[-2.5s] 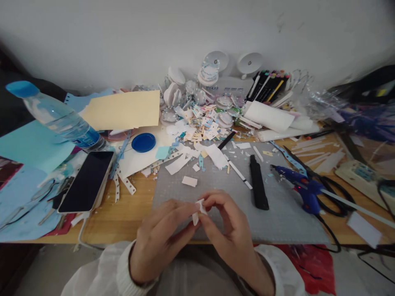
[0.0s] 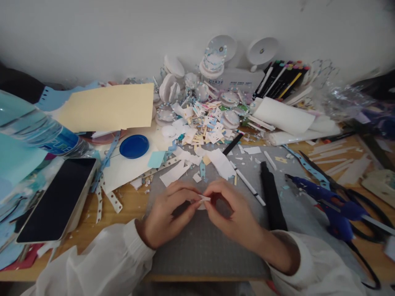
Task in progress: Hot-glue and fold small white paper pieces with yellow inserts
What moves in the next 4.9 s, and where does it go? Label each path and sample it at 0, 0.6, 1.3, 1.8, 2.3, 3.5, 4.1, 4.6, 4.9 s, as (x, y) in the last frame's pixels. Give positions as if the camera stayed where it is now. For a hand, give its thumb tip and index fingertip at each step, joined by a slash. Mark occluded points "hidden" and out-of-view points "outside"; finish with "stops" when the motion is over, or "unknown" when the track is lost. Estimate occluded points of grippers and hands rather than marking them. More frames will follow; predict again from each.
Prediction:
left hand: (198, 203)/(205, 202) (196, 203)/(204, 202) (194, 204)/(205, 204) (196, 202)/(203, 205) (197, 203)/(202, 204) (194, 203)/(200, 205) (192, 203)/(197, 205) (194, 208)/(194, 202) (196, 205)/(197, 206)
right hand: (207, 202)/(205, 202) (208, 204)/(203, 204) (207, 205)/(201, 205) (209, 204)/(203, 208) (208, 205)/(204, 203) (206, 208)/(204, 212) (199, 210)/(208, 211) (204, 205)/(214, 206) (206, 204)/(216, 206)

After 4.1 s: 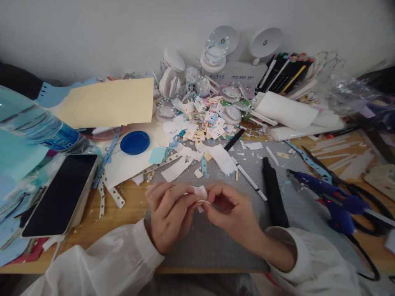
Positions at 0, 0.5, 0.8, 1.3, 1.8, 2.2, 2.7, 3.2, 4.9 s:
small folded white paper piece: (201, 195) (203, 194) (203, 193) (205, 191) (207, 196) (202, 203) (191, 219) (192, 234) (207, 182)
white paper rectangle with yellow insert: hidden hidden hidden hidden hidden (190, 191) (190, 191) (191, 193) (181, 194)
left hand: (194, 198)/(199, 200) (196, 202)/(196, 196) (197, 199)/(199, 201) (197, 199)/(202, 200) (198, 200)/(203, 202) (164, 174)/(166, 176) (176, 136)/(174, 141) (196, 199)/(199, 191) outside
right hand: (201, 205)/(210, 205) (206, 199)/(216, 200) (208, 199)/(218, 200) (206, 199)/(209, 190) (204, 206)/(209, 199) (201, 211)/(206, 206) (194, 223)/(192, 221) (196, 244)/(197, 237) outside

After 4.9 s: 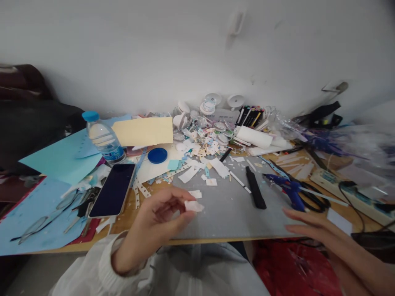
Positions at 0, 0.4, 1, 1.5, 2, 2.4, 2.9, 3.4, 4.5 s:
tiny white paper strip: (194, 206) (195, 209) (214, 207) (206, 210) (203, 199) (202, 203) stops
black utility knife: (255, 188) (255, 188) (255, 188) (255, 185) (263, 185) (264, 173) (242, 206) (229, 227) (228, 223)
left hand: (193, 211)/(192, 200) (192, 211)/(195, 209) (209, 209)/(214, 200) (204, 209)/(207, 210) (199, 201)/(204, 200) (198, 206)/(202, 202) stops
right hand: (316, 243)/(290, 230) (276, 239)/(264, 233) (217, 209)/(215, 206) (252, 192)/(261, 187) (272, 197)/(266, 192) (264, 184)/(264, 187) (246, 218)/(243, 211) (234, 242)/(226, 221) (232, 239)/(225, 219)

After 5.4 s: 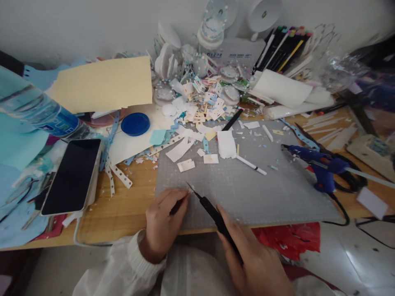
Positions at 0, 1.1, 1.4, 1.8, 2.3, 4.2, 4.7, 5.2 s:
tiny white paper strip: (191, 189) (189, 188) (183, 182) (182, 167) (189, 169) (179, 175) (169, 173) (177, 172)
black utility knife: (219, 222) (239, 239) (284, 177) (266, 145) stops
blue hot glue gun: (321, 164) (321, 164) (321, 164) (321, 164) (321, 164) (321, 164) (325, 162) (345, 156)
left hand: (186, 197)/(190, 195) (183, 189)/(183, 187) (180, 181)/(177, 180) (180, 163)/(176, 168) (193, 169)/(186, 169) (178, 174)/(182, 179) (169, 170)/(173, 173) (178, 170)/(181, 173)
right hand: (227, 239)/(219, 207) (246, 252)/(234, 221) (277, 191)/(278, 167) (277, 169)/(274, 155) (283, 222)/(275, 215) unknown

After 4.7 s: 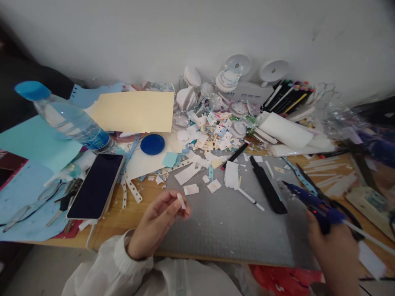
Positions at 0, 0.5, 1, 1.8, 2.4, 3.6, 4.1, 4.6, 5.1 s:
tiny white paper strip: (181, 201) (189, 202) (193, 212) (195, 218) (194, 217) (187, 207) (182, 200) (184, 198) (189, 191)
blue hot glue gun: (321, 210) (331, 215) (261, 223) (260, 224) (260, 227) (315, 222) (330, 212) (325, 210) (325, 210)
left hand: (182, 200)/(184, 202) (189, 202)/(191, 203) (194, 211)/(192, 212) (196, 219)/(193, 213) (195, 218)/(193, 212) (188, 208)/(185, 202) (182, 198)/(178, 195) (184, 198)/(180, 194) (188, 191)/(188, 187)
right hand: (301, 208)/(327, 227) (291, 212)/(306, 215) (243, 226)/(246, 223) (241, 226)/(245, 222) (244, 226)/(247, 223) (274, 226)/(283, 231) (314, 213)/(330, 214) unknown

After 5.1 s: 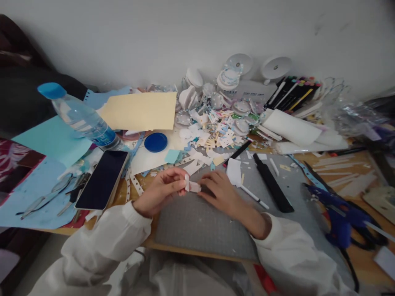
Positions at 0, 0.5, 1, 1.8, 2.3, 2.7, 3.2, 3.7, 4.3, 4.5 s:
white paper rectangle with yellow insert: (194, 187) (201, 188) (200, 193) (203, 190) (202, 185) (202, 187) stops
tiny white paper strip: (187, 183) (190, 183) (195, 179) (204, 189) (202, 185) (203, 188) stops
left hand: (186, 182)/(186, 179) (189, 181)/(190, 179) (193, 181)/(195, 177) (198, 191)/(206, 187) (196, 188)/(203, 171) (199, 201)/(204, 181) (201, 202)/(207, 183) (201, 200)/(206, 184) (201, 197)/(206, 186) (201, 193)/(205, 188)
right hand: (200, 193)/(197, 186) (207, 194)/(206, 184) (206, 200)/(205, 190) (205, 199)/(209, 189) (208, 195)/(211, 186) (210, 196)/(211, 186) (210, 195)/(207, 191) (211, 195)/(207, 194) (206, 194)/(207, 190) (206, 194)/(208, 191)

